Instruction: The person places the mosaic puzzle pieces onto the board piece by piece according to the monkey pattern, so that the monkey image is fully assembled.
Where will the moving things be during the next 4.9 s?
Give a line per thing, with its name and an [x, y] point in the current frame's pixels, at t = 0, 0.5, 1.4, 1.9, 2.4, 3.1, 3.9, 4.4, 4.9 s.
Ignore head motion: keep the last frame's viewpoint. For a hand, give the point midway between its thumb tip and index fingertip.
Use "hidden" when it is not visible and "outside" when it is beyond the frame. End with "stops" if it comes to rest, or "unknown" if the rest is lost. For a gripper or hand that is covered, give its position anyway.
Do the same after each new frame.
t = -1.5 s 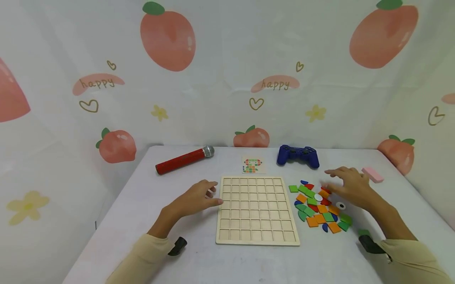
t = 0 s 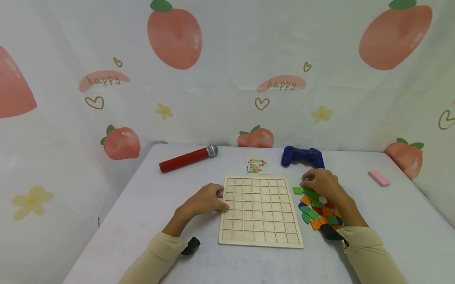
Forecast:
blue semicircle tile: [306, 182] [303, 180] [283, 194] [282, 196] stops
orange square tile: [306, 200] [306, 200] [306, 200] [306, 200] [306, 200] [306, 200] [304, 198] [294, 198] [277, 196]
right hand: [301, 182] [300, 184] [280, 198] [279, 200] [284, 196] [304, 201] [303, 202] [291, 200] [275, 198]

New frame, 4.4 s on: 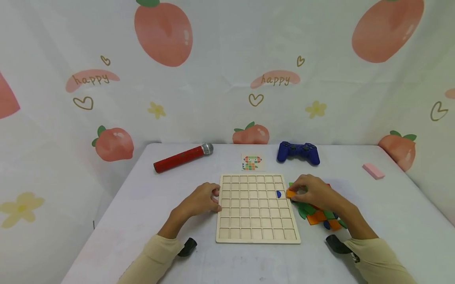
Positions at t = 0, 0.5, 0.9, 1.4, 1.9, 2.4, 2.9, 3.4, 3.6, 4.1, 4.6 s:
orange square tile: [290, 194] [274, 193] stops
red quarter-circle tile: hidden [310, 183] [310, 183] [310, 183] [310, 183] [310, 183] [310, 183] [311, 184] [310, 183] [310, 182] [295, 182]
right hand: [288, 196] [271, 195] [268, 196] [269, 196] [274, 192] [295, 186] [310, 183] [310, 186] [310, 186] [309, 185] [293, 185]

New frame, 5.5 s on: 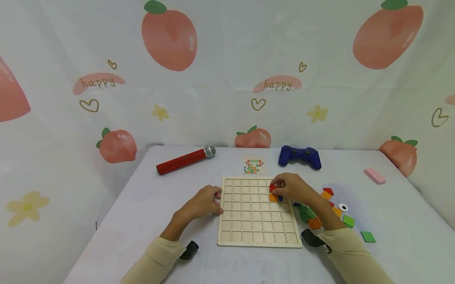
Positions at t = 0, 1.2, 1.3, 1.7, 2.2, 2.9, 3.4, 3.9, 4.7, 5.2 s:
red quarter-circle tile: [328, 191] [328, 191] [328, 191] [328, 191] [328, 191] [330, 191] [333, 193] [335, 196] [331, 191] [305, 194]
right hand: [270, 190] [278, 191] [284, 192] [306, 195] [325, 193] [330, 194] [334, 195] [333, 196] [329, 195] [302, 198]

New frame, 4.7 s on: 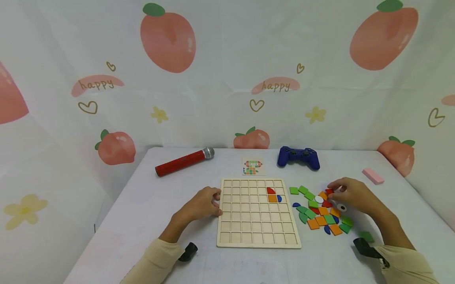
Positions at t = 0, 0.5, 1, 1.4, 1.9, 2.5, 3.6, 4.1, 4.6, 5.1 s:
red quarter-circle tile: [329, 192] [304, 194] [283, 203] [276, 204] stops
right hand: [328, 195] [301, 199] [280, 206] [271, 208] [269, 210] [269, 209] [297, 218] [302, 219] [309, 212] [304, 214]

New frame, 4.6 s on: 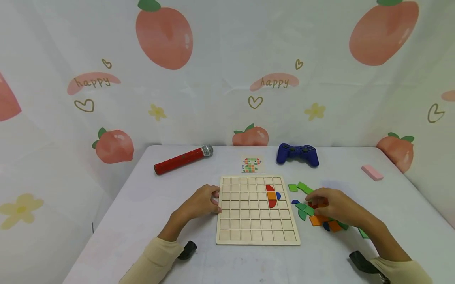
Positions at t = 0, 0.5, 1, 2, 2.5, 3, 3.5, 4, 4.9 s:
green square tile: [309, 211] [306, 209] [307, 209] [273, 203] [264, 203] stops
right hand: [308, 210] [303, 212] [305, 213] [271, 205] [261, 206] [261, 206] [283, 202] [316, 201] [340, 206]

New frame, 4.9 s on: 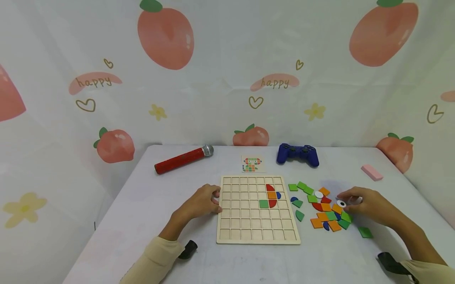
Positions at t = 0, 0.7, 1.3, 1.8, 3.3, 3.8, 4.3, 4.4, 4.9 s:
white round eye tile: [341, 204] [336, 200] [299, 190] [274, 192] [262, 196] stops
right hand: [340, 206] [334, 202] [296, 193] [271, 194] [273, 188] [295, 180] [299, 187] stops

